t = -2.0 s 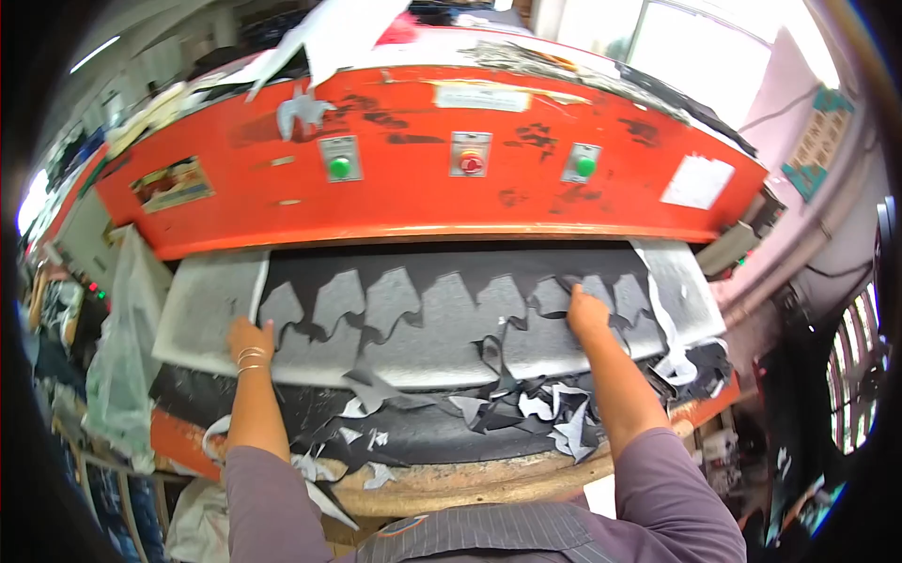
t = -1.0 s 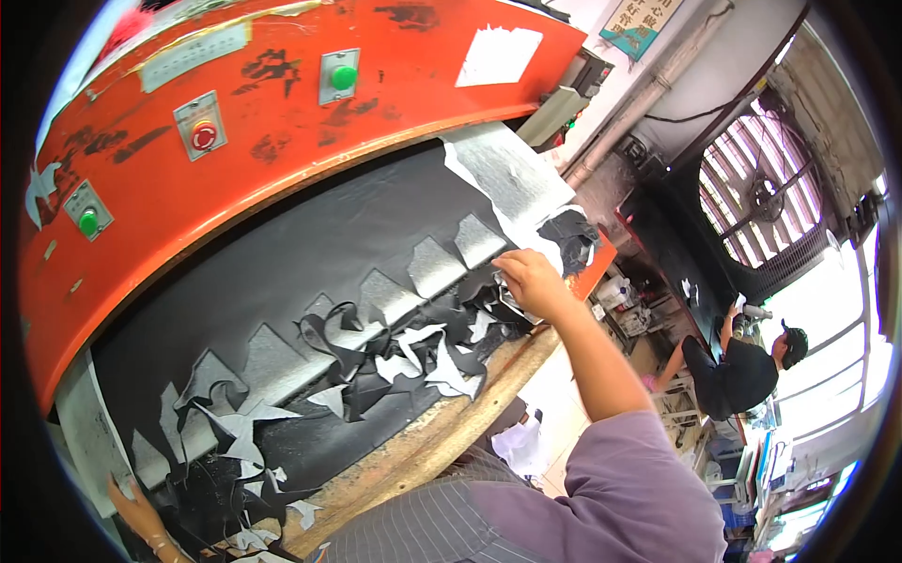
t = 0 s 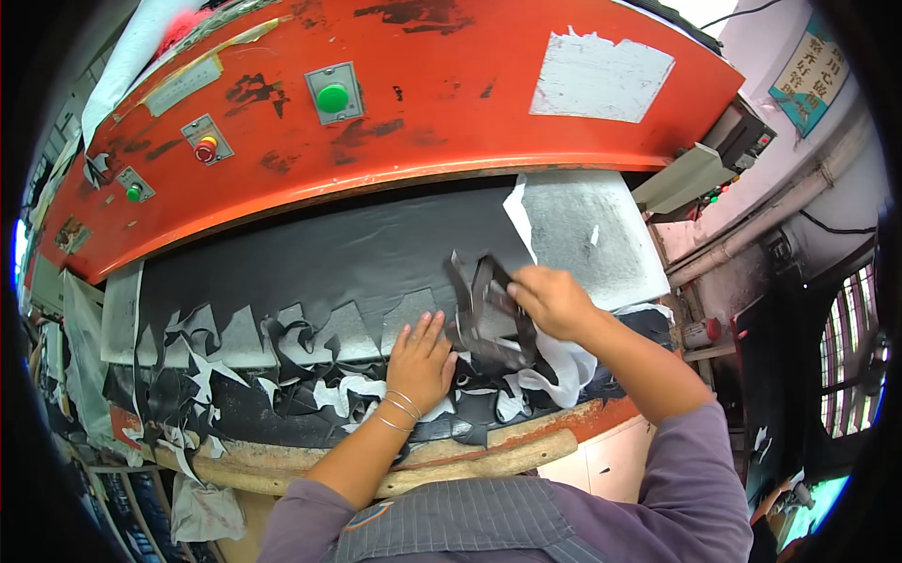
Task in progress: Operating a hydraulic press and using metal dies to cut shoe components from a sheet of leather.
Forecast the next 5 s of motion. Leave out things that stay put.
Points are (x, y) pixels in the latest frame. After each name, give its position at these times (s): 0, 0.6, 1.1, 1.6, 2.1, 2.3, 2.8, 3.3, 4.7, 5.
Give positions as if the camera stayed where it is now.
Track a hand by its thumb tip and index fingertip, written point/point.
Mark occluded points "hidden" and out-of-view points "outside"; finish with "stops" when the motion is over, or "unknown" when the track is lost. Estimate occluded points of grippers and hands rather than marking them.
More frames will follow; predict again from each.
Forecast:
metal cutting die: (490, 312) (456, 255) (453, 250) (454, 251) (462, 254) (459, 254) (482, 235) (482, 238) (415, 326) (426, 307)
left hand: (452, 358)/(453, 326) (453, 360)/(455, 330) (457, 341)/(447, 313) (453, 341)/(445, 318) (459, 344)/(449, 322) (463, 343)/(454, 321) (478, 320)/(471, 298) (474, 331)/(465, 314) (144, 298)/(132, 294) (108, 312)/(95, 317)
right hand: (514, 292)/(516, 287) (487, 254)/(501, 239) (511, 316)/(516, 275) (480, 285)/(476, 224) (484, 287)/(491, 243) (486, 287)/(490, 244) (505, 266)/(508, 208) (502, 267)/(506, 229) (406, 307)/(431, 260) (351, 319)/(395, 300)

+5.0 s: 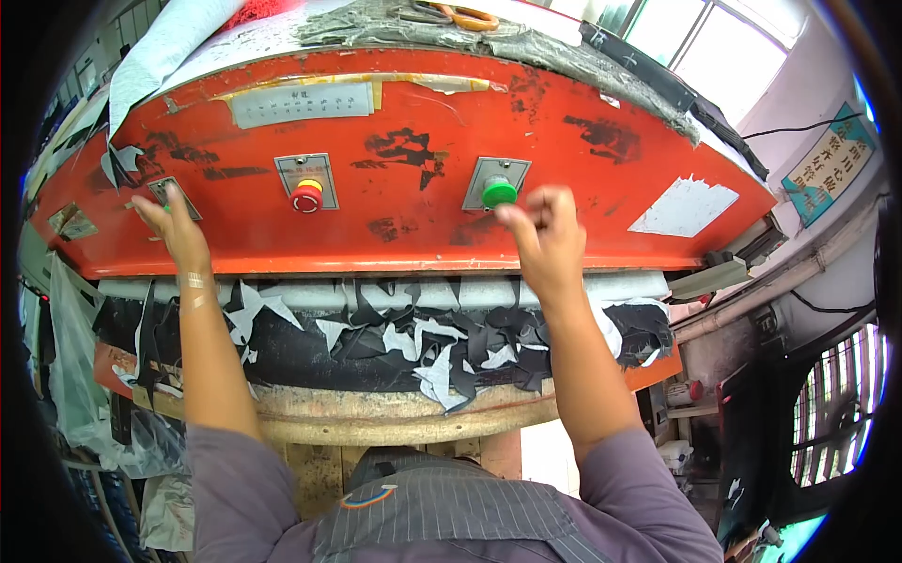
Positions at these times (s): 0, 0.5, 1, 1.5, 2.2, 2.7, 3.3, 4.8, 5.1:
metal cutting die: (522, 236) (521, 231) (521, 226) (541, 247) (479, 238) (474, 229) (472, 227) (474, 237) hidden
sliding press table with white cutting board and wooden handle: (381, 366) (407, 363) (398, 364) (401, 374) stops
black cut leather piece: hidden hidden hidden (528, 253) (427, 354) (427, 357) (405, 357) stops
left hand: (173, 185)/(139, 197) (403, 422)/(393, 419) (428, 362)/(423, 366) (516, 263)/(498, 250) (440, 343)/(422, 330) (436, 362)/(428, 353) (400, 382)/(377, 318) (359, 231)/(341, 216) (188, 167)/(197, 174)
right hand: (495, 212)/(526, 206) (470, 434)/(473, 406) (489, 261)/(516, 238) (551, 256)/(552, 253) (468, 250)/(479, 241) (454, 238)/(464, 232) (447, 241)/(453, 230) (512, 256)/(536, 227) (499, 151)/(528, 141)

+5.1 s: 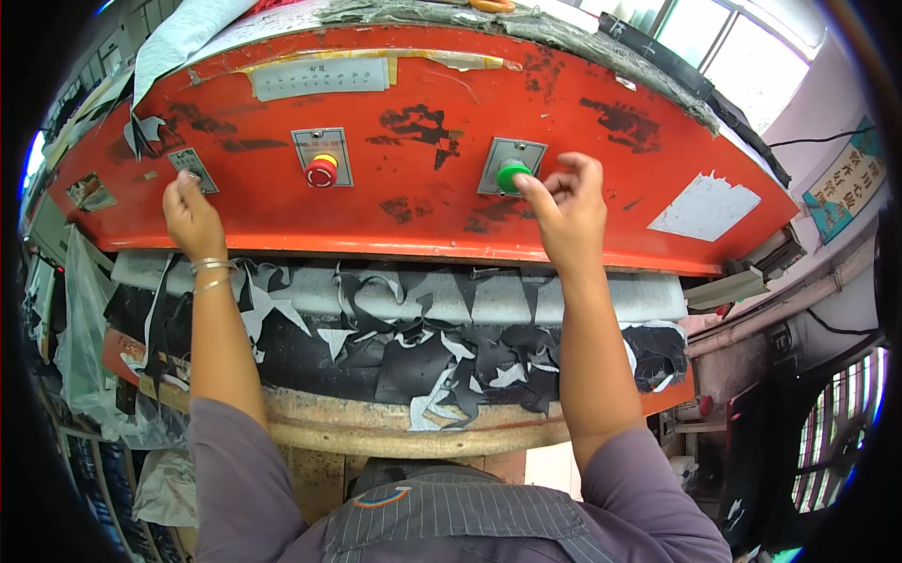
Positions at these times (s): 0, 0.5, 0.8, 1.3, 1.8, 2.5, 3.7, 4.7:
metal cutting die: hidden hidden hidden (492, 238) (519, 289) (463, 249) (424, 231) (401, 258)
sliding press table with white cutting board and wooden handle: (395, 376) (390, 362) (397, 352) (402, 382) (376, 380) stops
grey-backed cut leather piece: hidden hidden hidden hidden (496, 292) (465, 417) stops
left hand: (196, 171)/(206, 176) (414, 448)/(406, 443) (419, 437)/(410, 431) (457, 365)/(453, 363) (531, 340)/(491, 288) (448, 425)/(454, 405) (409, 293)/(401, 267) (178, 178)/(188, 182)
right hand: (524, 177)/(557, 165) (456, 462)/(466, 429) (464, 444)/(471, 420) (455, 270)/(483, 250) (521, 312)/(512, 299) (451, 286)/(474, 266) (437, 262)/(450, 223) (513, 180)/(549, 173)

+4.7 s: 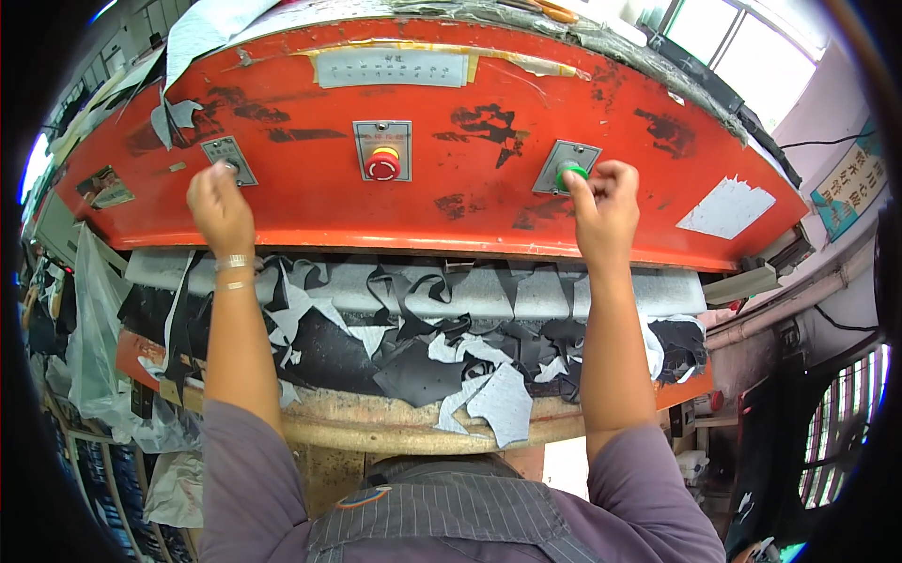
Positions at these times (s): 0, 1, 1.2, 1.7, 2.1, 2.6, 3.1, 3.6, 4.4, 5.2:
metal cutting die: (459, 265) (459, 265) (459, 265) (469, 267) (441, 304) (384, 290) (405, 230) (411, 223) (410, 230) hidden
sliding press table with white cutting board and wooden handle: (409, 377) (402, 379) (390, 370) stops
black cut leather piece: hidden hidden hidden (461, 292) (441, 337) (409, 366) (418, 382) stops
left hand: (223, 165)/(231, 172) (426, 418)/(415, 408) (441, 345)/(439, 309) (464, 340)/(448, 284) (460, 365)/(451, 336) (391, 370)/(388, 390) (395, 286)/(374, 252) (391, 278)/(377, 245) (394, 278)/(375, 243) (237, 298)/(234, 317)
right hand: (569, 178)/(599, 173) (454, 387)/(459, 364) (463, 293)/(473, 278) (478, 322)/(485, 311) (459, 348)/(462, 336) (406, 339)/(416, 322) (411, 271)/(414, 241) (422, 256)/(430, 237) (428, 253)/(440, 226) (512, 303)/(517, 299)

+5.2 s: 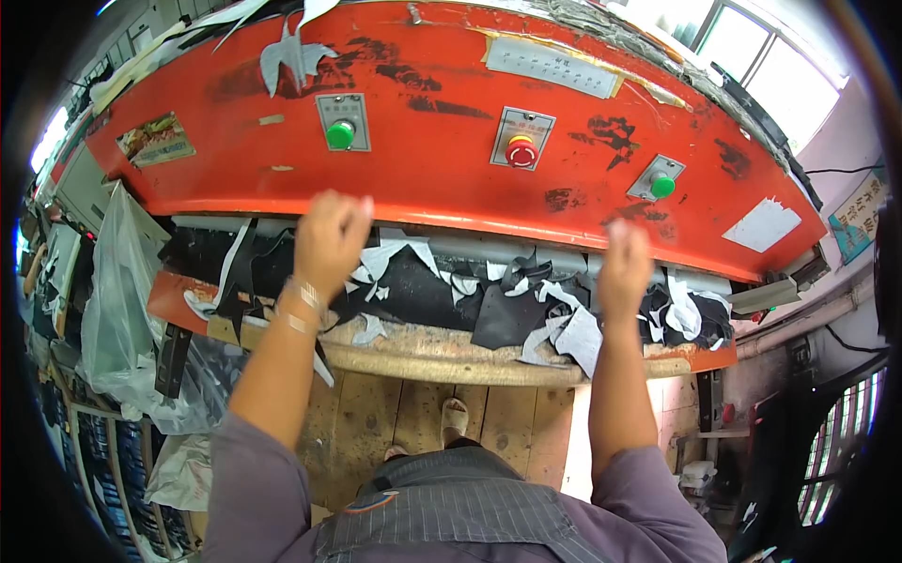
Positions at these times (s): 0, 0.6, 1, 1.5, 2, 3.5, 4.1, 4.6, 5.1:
metal cutting die: hidden hidden hidden (496, 187) (489, 234) (439, 181) hidden hidden (443, 174)
sliding press table with white cutting board and wooden handle: (444, 310) (445, 305) (445, 310) (431, 323) (431, 323) (431, 323) (431, 323) (424, 315) (417, 320)
black cut leather piece: hidden hidden hidden hidden (481, 258) (435, 323) stops
left hand: (369, 204)/(353, 227) (430, 374)/(423, 361) (425, 364)/(413, 358) (465, 286)/(460, 288) (480, 275)/(478, 227) (409, 207)/(398, 180) (397, 252)/(388, 260) (413, 361)/(406, 362) (394, 246)/(396, 208)
right hand: (612, 228)/(610, 231) (470, 395)/(482, 367) (473, 386)/(486, 355) (477, 208)/(516, 195) (497, 270)/(488, 254) (471, 184)/(495, 159) (523, 245)/(541, 228) (429, 388)/(437, 366) (416, 197)/(458, 181)

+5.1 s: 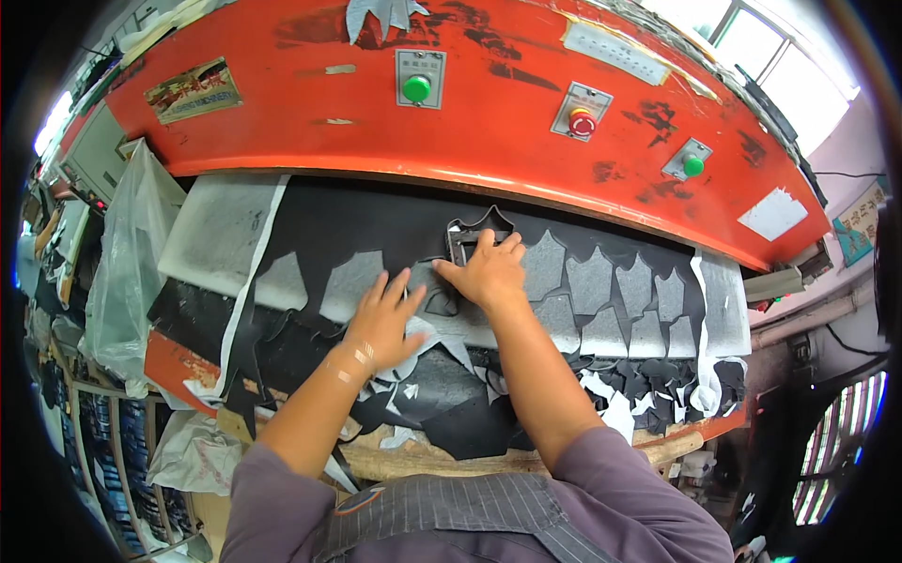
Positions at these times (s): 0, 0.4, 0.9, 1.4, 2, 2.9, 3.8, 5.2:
metal cutting die: (478, 239) (501, 296) (446, 248) (416, 226) (416, 227) hidden (400, 242) (349, 221)
sliding press table with white cutting board and wooden handle: (451, 397) (451, 397) (451, 397) (451, 397) (451, 397) (451, 397) (399, 392) (367, 377)
black cut leather piece: hidden (486, 306) (474, 421) (460, 425) (460, 425) (460, 425) (460, 425) hidden
left hand: (420, 333)/(420, 285) (449, 356)/(426, 278) (439, 427)/(445, 390) (400, 279)/(387, 249) (390, 265)/(383, 247) (411, 354)/(393, 361) (383, 427)/(380, 423) (358, 269)/(329, 213)
right hand: (443, 263)/(493, 239) (508, 317)/(499, 304) (435, 273)/(449, 255) (436, 261)/(444, 228) (434, 252)/(440, 236) (635, 310)/(652, 283) (390, 275)/(446, 258) (387, 243)/(382, 211)

